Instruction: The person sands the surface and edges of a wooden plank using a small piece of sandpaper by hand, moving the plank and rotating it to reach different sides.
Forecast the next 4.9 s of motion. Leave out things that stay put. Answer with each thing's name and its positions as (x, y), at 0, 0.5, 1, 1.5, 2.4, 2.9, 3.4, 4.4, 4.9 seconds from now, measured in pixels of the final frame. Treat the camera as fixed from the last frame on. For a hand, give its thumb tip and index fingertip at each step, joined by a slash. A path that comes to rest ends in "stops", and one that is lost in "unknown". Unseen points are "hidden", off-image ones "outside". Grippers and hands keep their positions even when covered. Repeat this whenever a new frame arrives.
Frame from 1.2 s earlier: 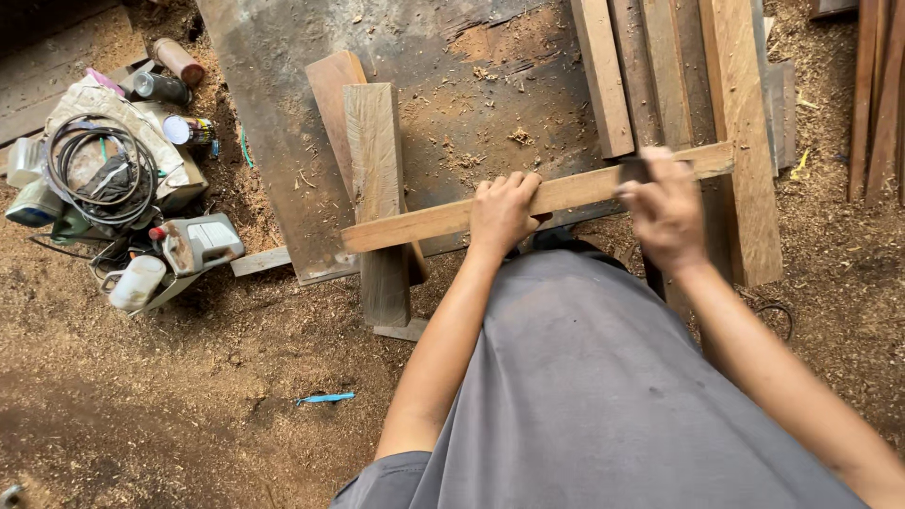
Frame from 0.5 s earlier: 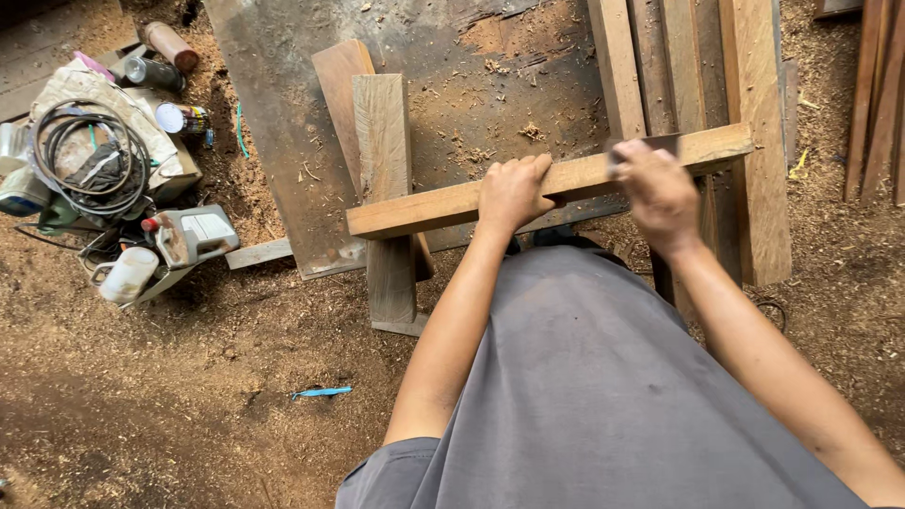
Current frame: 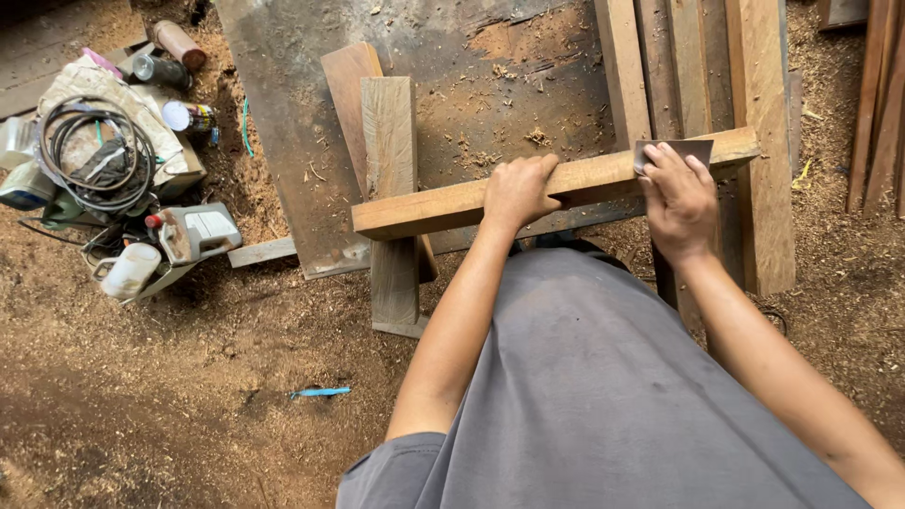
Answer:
small dark sandpaper piece: (672, 156) (623, 160) (610, 158) (635, 153) (654, 194) (632, 197) (604, 206) (623, 197) (616, 197)
left hand: (560, 205)/(548, 175) (553, 200)/(552, 162) (559, 195)/(558, 153) (562, 202)/(557, 158) (560, 215)/(569, 173) stops
right hand: (645, 170)/(641, 168) (600, 174)/(592, 173) (593, 189)/(590, 183) (619, 186)/(625, 176) (649, 202)/(649, 184) (628, 197)/(628, 194) (606, 211)/(604, 203) (624, 204)/(621, 195) (614, 209)/(614, 179)

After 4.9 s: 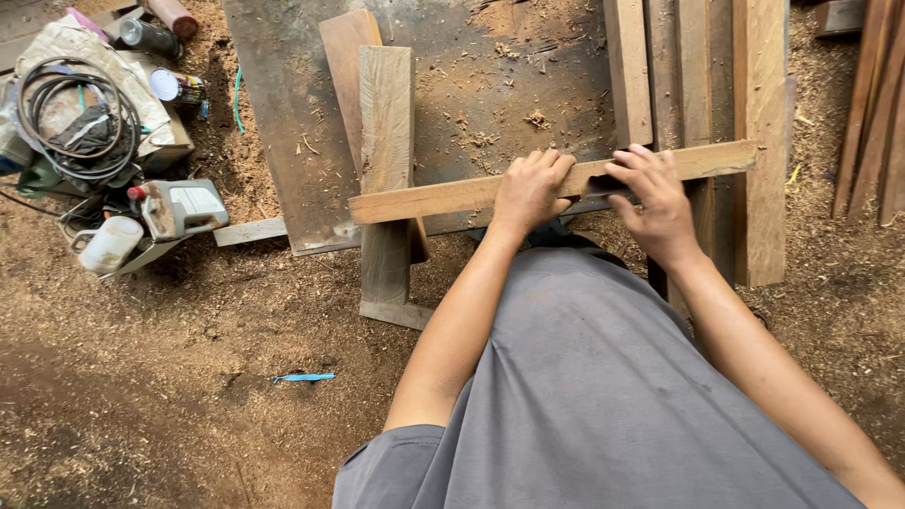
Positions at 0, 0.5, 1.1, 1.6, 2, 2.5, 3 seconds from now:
long light wooden plank: (553, 181) (549, 185) (551, 186) (557, 190) (563, 193) (529, 214) (506, 221)
small dark sandpaper piece: (609, 184) (598, 188) (588, 181) (607, 184) (530, 196) (431, 230) (383, 230)
left hand: (566, 204)/(568, 162) (562, 205)/(562, 169) (562, 205)/(561, 172) (570, 209)/(574, 165) (526, 234)/(507, 165) (442, 259)/(406, 202) (384, 258)/(338, 204)
right hand: (607, 197)/(609, 166) (606, 208)/(594, 172) (590, 203)/(582, 167) (603, 213)/(599, 155) (533, 221)/(522, 167) (436, 254)/(419, 203) (382, 250)/(369, 201)

